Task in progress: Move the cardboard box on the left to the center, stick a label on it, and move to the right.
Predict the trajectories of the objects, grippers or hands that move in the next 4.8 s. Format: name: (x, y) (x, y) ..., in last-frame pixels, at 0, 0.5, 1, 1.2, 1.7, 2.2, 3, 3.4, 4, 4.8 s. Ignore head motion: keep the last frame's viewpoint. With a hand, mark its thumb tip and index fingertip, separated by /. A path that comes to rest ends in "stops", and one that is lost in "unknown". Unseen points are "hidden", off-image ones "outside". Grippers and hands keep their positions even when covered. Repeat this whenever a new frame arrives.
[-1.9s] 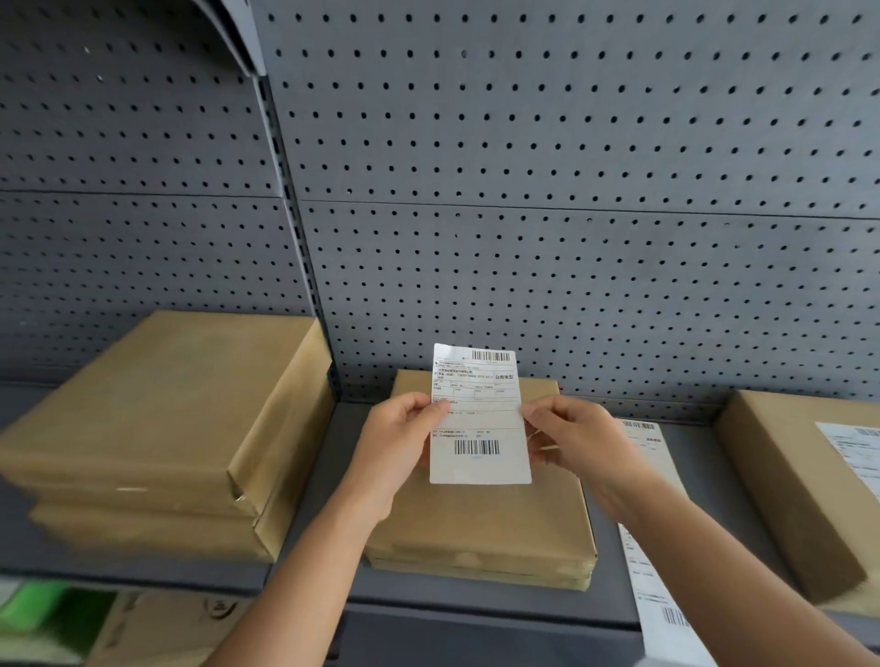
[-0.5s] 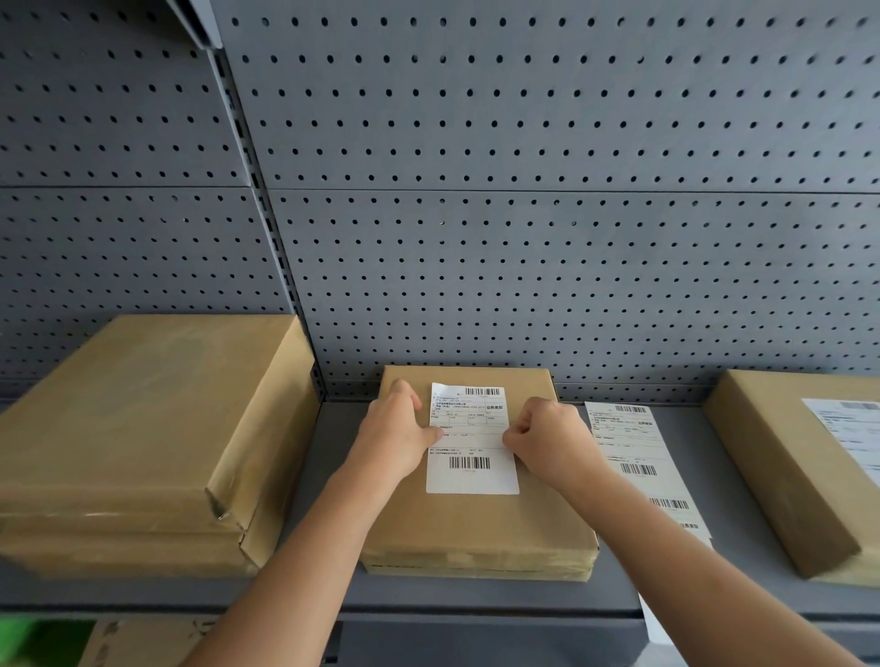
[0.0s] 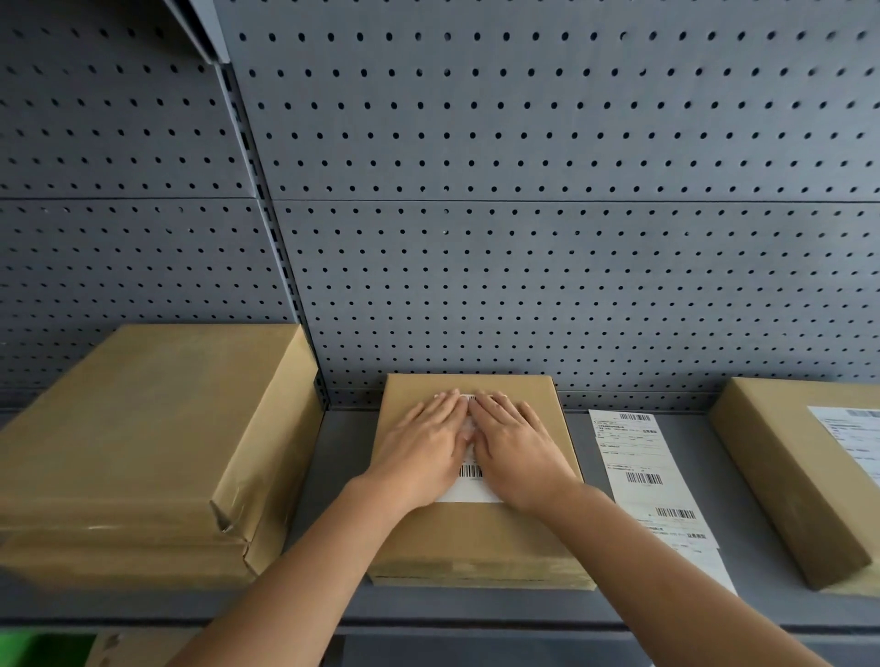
brown cardboard box: (478, 502) (478, 502) (478, 502) (478, 502) (478, 502) (478, 502) (483, 491) (540, 464) (870, 426) outside
left hand: (468, 425)/(463, 388) (442, 418)/(432, 381) (464, 461)/(462, 414) (455, 463)/(450, 416) (483, 527)/(483, 463) (432, 520)/(406, 451) (414, 486)/(412, 478) (460, 456)/(459, 440) (751, 407)/(733, 397) outside/(861, 434)
right hand: (480, 431)/(469, 399) (504, 428)/(514, 391) (478, 469)/(478, 420) (495, 468)/(501, 420) (482, 523)/(478, 465) (567, 528)/(569, 458) (546, 496)/(544, 476) (620, 475)/(613, 449) outside outside

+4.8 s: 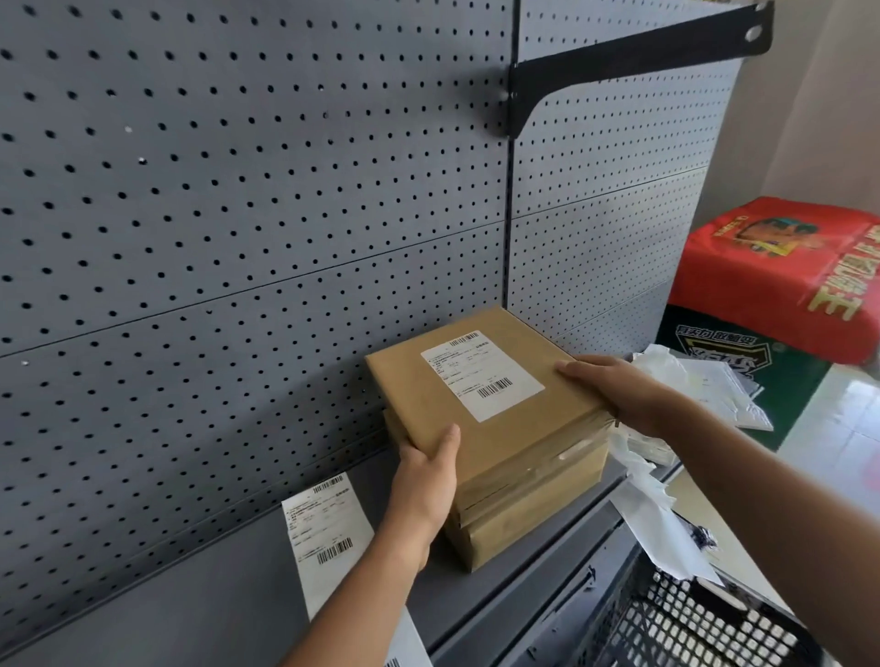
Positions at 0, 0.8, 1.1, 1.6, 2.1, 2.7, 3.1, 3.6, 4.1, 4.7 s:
brown cardboard box: (488, 403) (455, 422) stops
left hand: (455, 426)/(437, 432) (375, 409)/(335, 391) (229, 437)/(194, 421) outside unknown
right hand: (554, 363)/(547, 373) (525, 351)/(524, 338) (413, 362)/(413, 345) (26, 506)/(39, 469) outside outside outside outside (167, 604)/(155, 573) (198, 620)/(184, 582)

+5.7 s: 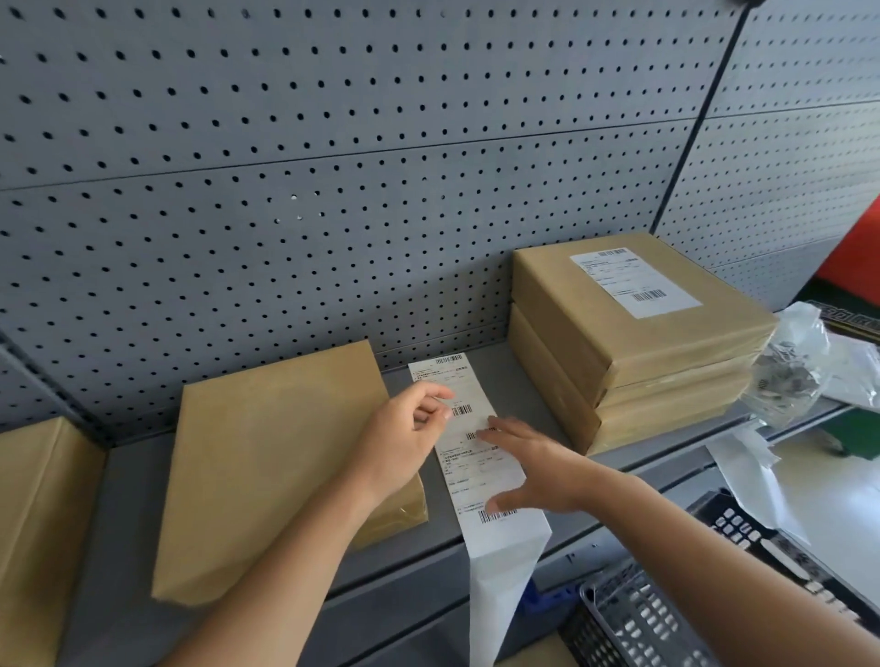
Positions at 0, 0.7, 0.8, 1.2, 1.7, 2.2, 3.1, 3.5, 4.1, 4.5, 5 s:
white shipping label: (484, 484) (479, 389) (478, 379) (470, 397) (481, 431) (487, 430) (492, 427) (472, 398) (483, 406) (489, 384) (511, 373)
white label backing strip: (505, 564) (500, 509) (496, 499) (486, 506) (476, 534) (485, 532) (499, 526) (486, 517) (491, 518) (494, 508) (529, 506)
left hand: (446, 410)/(454, 396) (424, 377)/(438, 402) (426, 366)/(444, 400) (430, 351)/(454, 373) (451, 382)/(460, 374) (439, 358)/(467, 378) (449, 375)/(459, 382) (431, 364)/(447, 378) (467, 373)/(466, 350) (470, 388)/(480, 388) (482, 385)/(496, 375)
right hand: (487, 508)/(478, 429) (475, 400)/(477, 363) (475, 389)/(475, 353) (465, 420)/(465, 368) (488, 376)/(479, 356) (471, 377)/(463, 364) (490, 373)/(485, 374) (516, 362)/(505, 367) (518, 349)/(506, 351) (538, 325)/(527, 322) (532, 311)/(523, 308)

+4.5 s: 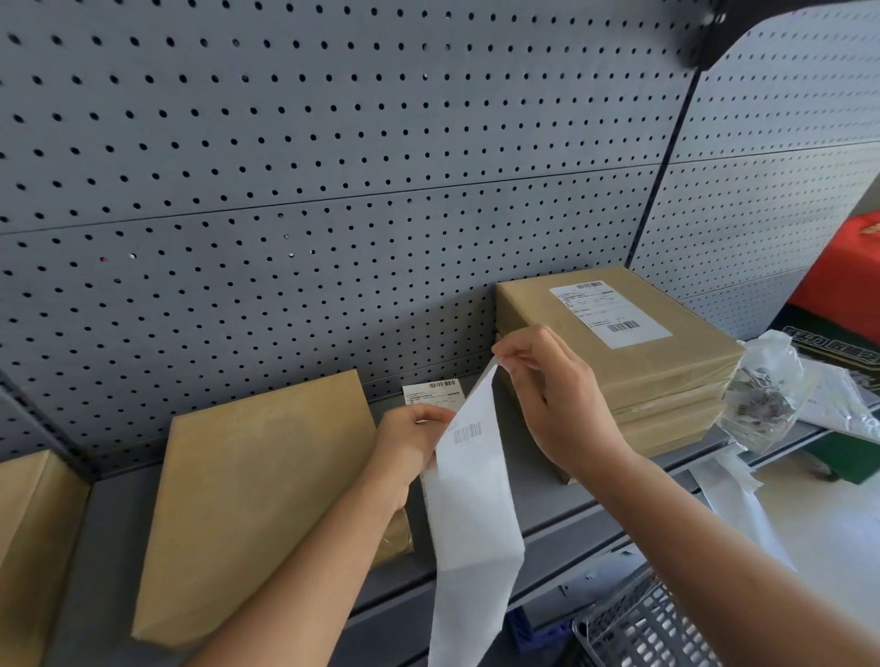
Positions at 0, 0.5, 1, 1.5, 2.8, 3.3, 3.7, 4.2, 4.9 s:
white shipping label: (472, 413) (492, 402) (501, 380) (483, 367) (260, 400) (245, 432) (251, 459) (271, 466) (276, 475)
white label backing strip: (476, 536) (508, 534) (512, 541) (510, 545) (480, 581) hidden hidden hidden hidden
left hand: (454, 417)/(463, 416) (464, 414)/(477, 404) (466, 458)/(487, 446) (472, 453)/(465, 441) (203, 390)/(231, 394) (192, 435)/(218, 437) (202, 460)/(222, 451) (229, 463)/(211, 450) (238, 472)/(216, 457)
right hand: (514, 357)/(504, 354) (508, 343)/(500, 341) (531, 314)/(520, 310) (523, 298)/(515, 296) (328, 349)/(330, 332) (292, 417)/(269, 420) (288, 438)/(284, 419) (305, 439)/(305, 410) (307, 446)/(307, 415)

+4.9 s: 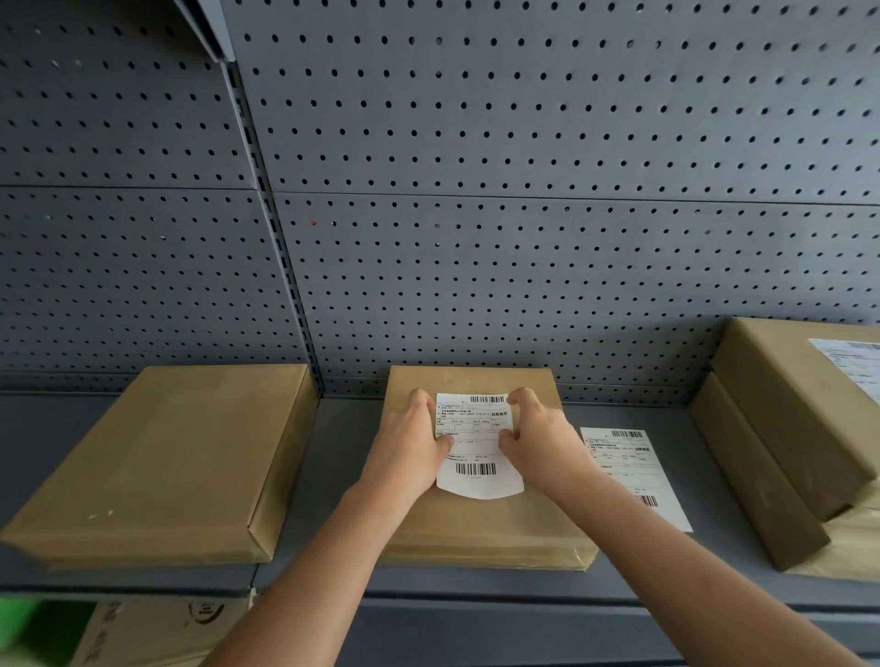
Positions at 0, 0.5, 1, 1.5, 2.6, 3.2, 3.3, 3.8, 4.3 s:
brown cardboard box: (481, 474) (481, 474) (481, 474) (481, 474) (481, 474) (482, 467) (482, 466) (548, 429) (815, 338)
white shipping label: (476, 444) (477, 447) (473, 445) (472, 423) (477, 446) stops
left hand: (448, 431)/(434, 411) (471, 415)/(467, 377) (449, 417)/(441, 381) (468, 459)/(466, 415) (439, 517)/(426, 453) (399, 472)/(391, 461) (407, 473)/(399, 459) (450, 440)/(452, 418) (721, 349)/(711, 319)
right hand: (508, 428)/(509, 399) (486, 423)/(483, 393) (495, 423)/(505, 388) (477, 465)/(471, 419) (518, 527)/(516, 466) (554, 471)/(577, 457) (546, 475)/(557, 462) (640, 445)/(630, 426) outside

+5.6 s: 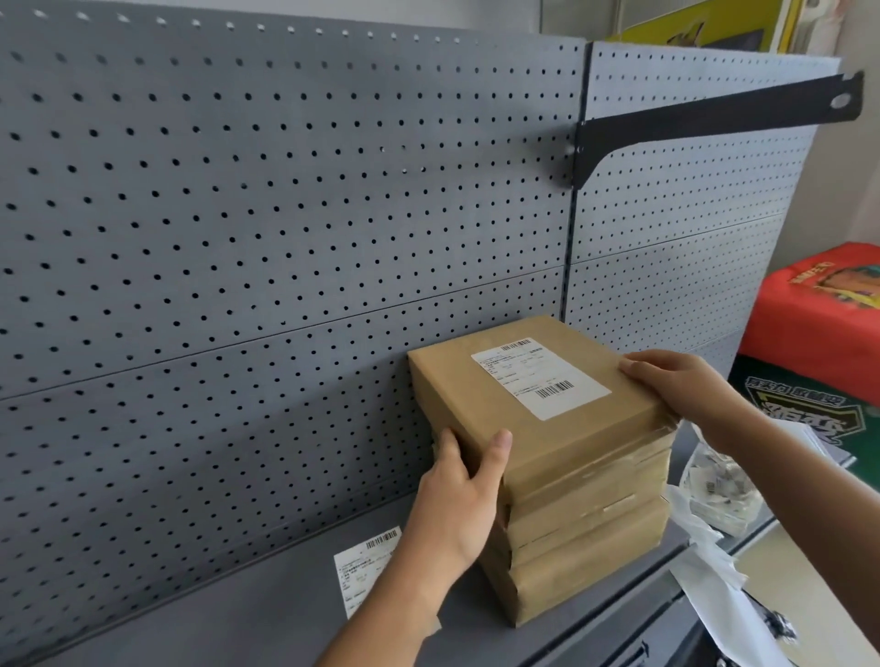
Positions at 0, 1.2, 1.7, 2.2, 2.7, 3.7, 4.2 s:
brown cardboard box: (539, 406) hidden hidden hidden (351, 436) stops
left hand: (509, 427)/(463, 414) outside outside outside outside outside (209, 634)/(212, 592)
right hand: (622, 362)/(616, 363) outside outside outside (109, 649)/(176, 588) (229, 617)/(268, 576) (358, 632)/(388, 559)

